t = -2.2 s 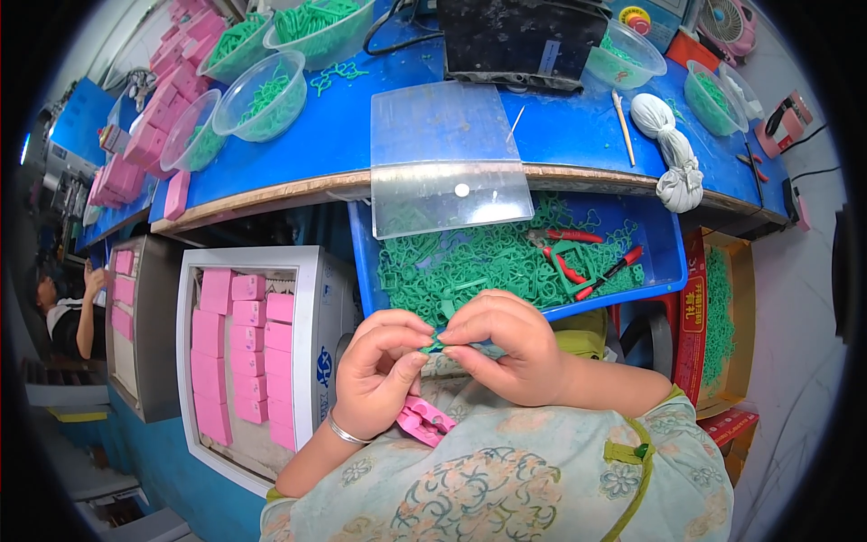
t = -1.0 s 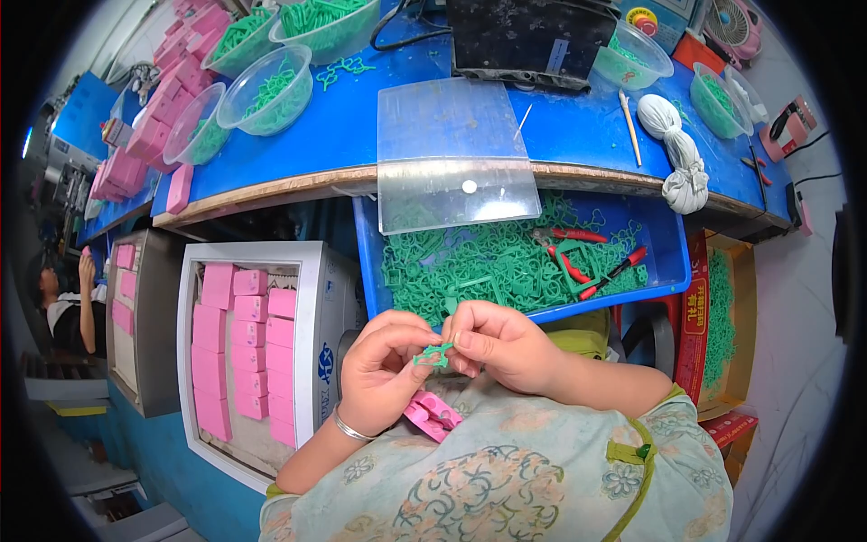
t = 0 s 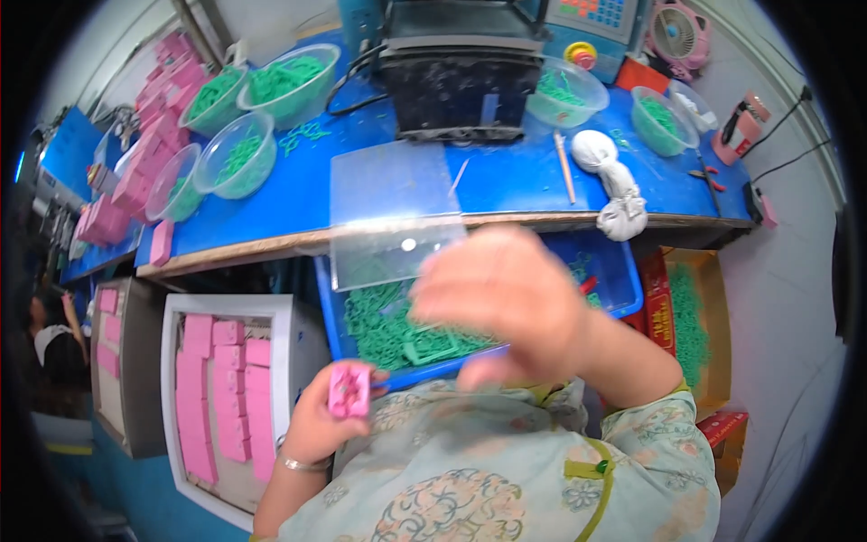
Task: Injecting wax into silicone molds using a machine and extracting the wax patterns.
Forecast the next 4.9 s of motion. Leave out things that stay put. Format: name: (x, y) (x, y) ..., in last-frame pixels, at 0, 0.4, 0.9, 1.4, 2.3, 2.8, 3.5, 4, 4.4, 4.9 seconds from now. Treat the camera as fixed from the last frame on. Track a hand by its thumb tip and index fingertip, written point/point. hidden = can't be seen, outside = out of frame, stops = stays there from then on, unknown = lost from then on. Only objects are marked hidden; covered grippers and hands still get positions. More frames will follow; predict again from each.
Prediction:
pink silicone mold: (349, 390) (342, 364) (375, 411) (379, 406) (390, 397) (375, 388) (388, 391) (388, 380) (379, 375) (379, 372)
left hand: (365, 430)/(366, 369) (336, 386)/(356, 339) (326, 356)/(385, 383) (331, 360)/(392, 344) (378, 383)/(365, 378) (370, 377)/(363, 357) (392, 390)/(382, 359) (391, 385)/(381, 361) (364, 373)/(372, 363) (383, 386)/(372, 361)
right hand: (464, 356)/(444, 290) (400, 440)/(385, 387) (378, 375)/(372, 364) (390, 366)/(380, 346) (392, 387)/(390, 371) (385, 388)/(385, 366) (394, 361)/(386, 355) (395, 364)/(393, 358) (397, 365)/(387, 351) (394, 379)/(387, 354)

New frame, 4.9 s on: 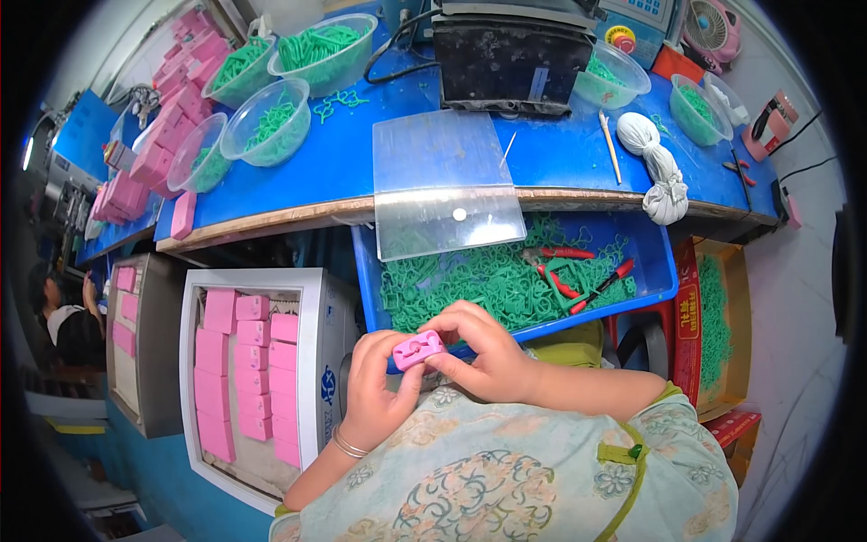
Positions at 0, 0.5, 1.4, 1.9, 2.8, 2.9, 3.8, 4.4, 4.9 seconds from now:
pink silicone mold: (417, 350) (418, 367) (354, 357) (432, 341) outside outside hidden hidden hidden
pink silicone mold: (284, 327) (284, 327) (284, 327) (284, 327) (290, 326) (291, 326) (307, 314) (432, 320) (423, 322)
clear plastic plate: (444, 184) (444, 184) (459, 269) (440, 340) (546, 32) (545, 27) (515, 22) stops
left hand: (419, 365)/(410, 338) (418, 381)/(406, 360) (408, 379)/(309, 333) (447, 376)/(449, 354) (293, 332)/(282, 316) (294, 332)/(281, 315) (307, 320)/(264, 292) (465, 367)/(401, 275) (443, 349)/(411, 281)
right hand: (433, 358)/(427, 332) (430, 385)/(430, 358) (489, 345)/(454, 287) (481, 399)/(446, 369) (636, 66)/(558, 43) (626, 56)/(558, 36) (531, 108)/(516, 131) (437, 294)/(412, 315) (448, 288)/(411, 308)

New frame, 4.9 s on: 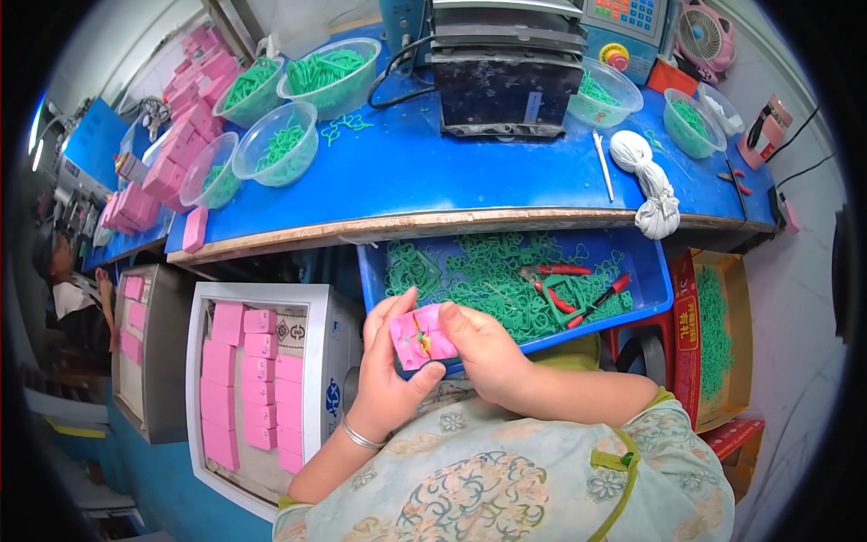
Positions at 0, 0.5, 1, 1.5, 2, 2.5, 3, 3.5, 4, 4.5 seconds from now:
pink silicone mold: (423, 336) (420, 328) (371, 360) (419, 380) (424, 387) (412, 374) (409, 369) (434, 388) (419, 370) (413, 400)
green wax pattern: (419, 337) (409, 333) (347, 328) (415, 363) (411, 360) (406, 355) (397, 344) (400, 349) (404, 355) (436, 336)
left hand: (442, 362)/(412, 298) (403, 346)/(395, 301) (289, 311)/(360, 306) (368, 320)/(426, 315) (378, 328)/(434, 340) (360, 317)/(419, 335) (353, 310)/(409, 301) (459, 359)/(447, 313) (339, 320)/(420, 313) (379, 367)/(412, 353)
right hand: (446, 304)/(412, 323) (456, 293)/(417, 317) (421, 395)/(415, 311) (416, 399)/(396, 351) (432, 342)/(426, 327) (430, 351)/(417, 334) (433, 335)/(432, 340) (416, 362)/(420, 347) (426, 358)/(423, 341) (462, 327)/(452, 324)

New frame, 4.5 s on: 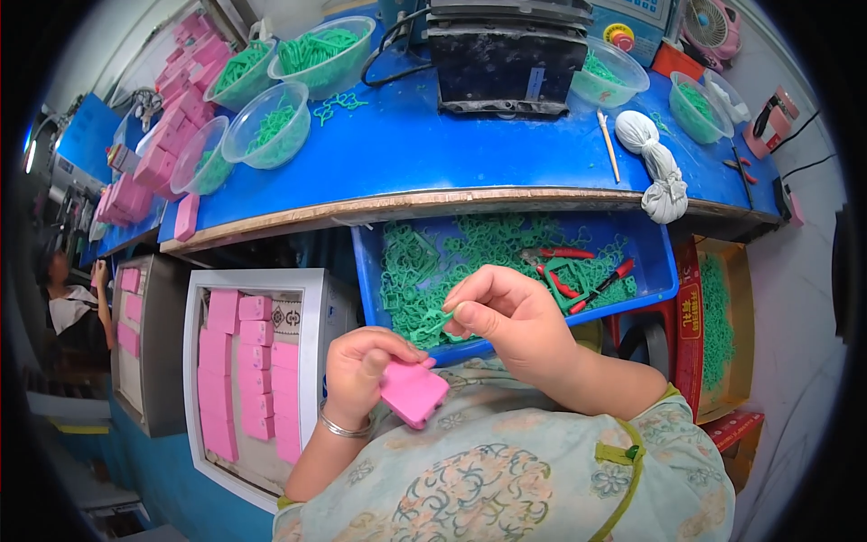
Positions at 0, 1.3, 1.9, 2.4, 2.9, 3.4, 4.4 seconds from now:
pink silicone mold: (410, 389) (426, 376) (416, 329) (415, 347) (421, 366) (442, 358) (441, 355)
green wax pattern: (433, 322) (427, 340) hidden hidden hidden hidden hidden
left hand: (374, 355)/(409, 340) (405, 349)/(414, 328) (431, 347)/(430, 312) (389, 327)/(421, 299) (365, 318)/(422, 309) (392, 327)/(427, 307) (436, 338)/(428, 309)
right hand: (461, 312)/(451, 309) (458, 334)/(457, 321) (509, 257)/(504, 215) (454, 386)/(460, 373) (437, 345)/(440, 334) (435, 330)/(434, 320) (449, 326)/(445, 319)

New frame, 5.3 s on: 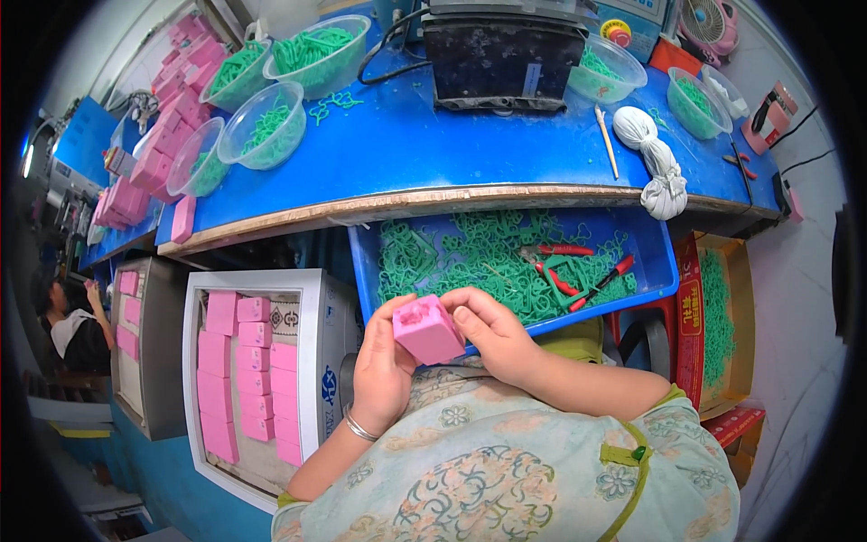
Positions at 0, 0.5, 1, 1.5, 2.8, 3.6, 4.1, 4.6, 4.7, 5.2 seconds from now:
pink silicone mold: hidden hidden outside outside (423, 155) (428, 167) (275, 277) (266, 326) (281, 312) (285, 304)
pink silicone mold: (428, 329) (433, 334) (416, 292) (295, 230) (457, 303) outside outside hidden hidden hidden
clear plastic plate: (504, 19) (504, 19) (504, 19) (504, 48) (460, 298) (525, 33) outside (504, 7) (503, 16) (503, 16)
left hand: (389, 321)/(409, 300) (425, 346)/(420, 323) (438, 309)/(406, 274) (280, 234)/(324, 193) (469, 344)/(453, 330) (441, 195)/(409, 131) (309, 309)/(247, 260) (290, 331)/(261, 320) (294, 321)/(279, 312) (292, 353)/(279, 342)
right hand: (447, 319)/(436, 306) (447, 346)/(445, 324) (464, 292)/(470, 233) (590, 77)/(535, 82) (501, 363)/(468, 325) (629, 58)/(547, 45) (571, 8)/(545, 26) (587, 10)/(564, 23) (588, 9)/(564, 23) (583, 3)/(557, 17)

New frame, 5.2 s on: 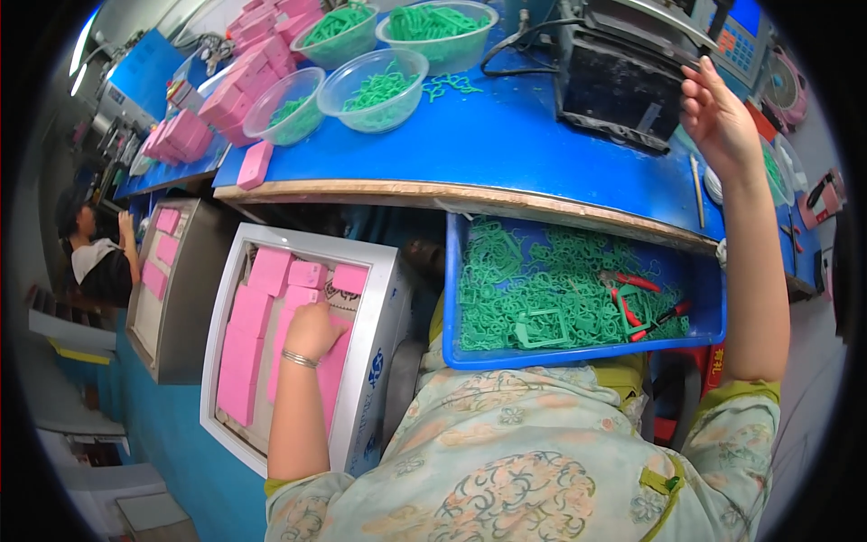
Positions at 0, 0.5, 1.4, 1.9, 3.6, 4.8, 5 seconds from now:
pink silicone mold: (339, 325) (460, 317) (528, 317) (455, 324) (510, 344) (518, 348) (491, 325)
green wax pattern: hidden hidden (497, 322) (424, 296) (483, 327) (488, 335) (516, 326)
left hand: (339, 328)/(326, 315) (448, 320)/(433, 286) (493, 332)/(484, 283) (360, 278)/(447, 271) (439, 277)/(497, 267) (434, 285)/(495, 271) (418, 276)/(473, 276)
right hand: (706, 65)/(680, 69) (481, 361)/(495, 325) (541, 290)/(513, 307) (494, 367)/(508, 377) (512, 320)/(506, 309) (510, 343)/(516, 330) (530, 334)/(538, 319)

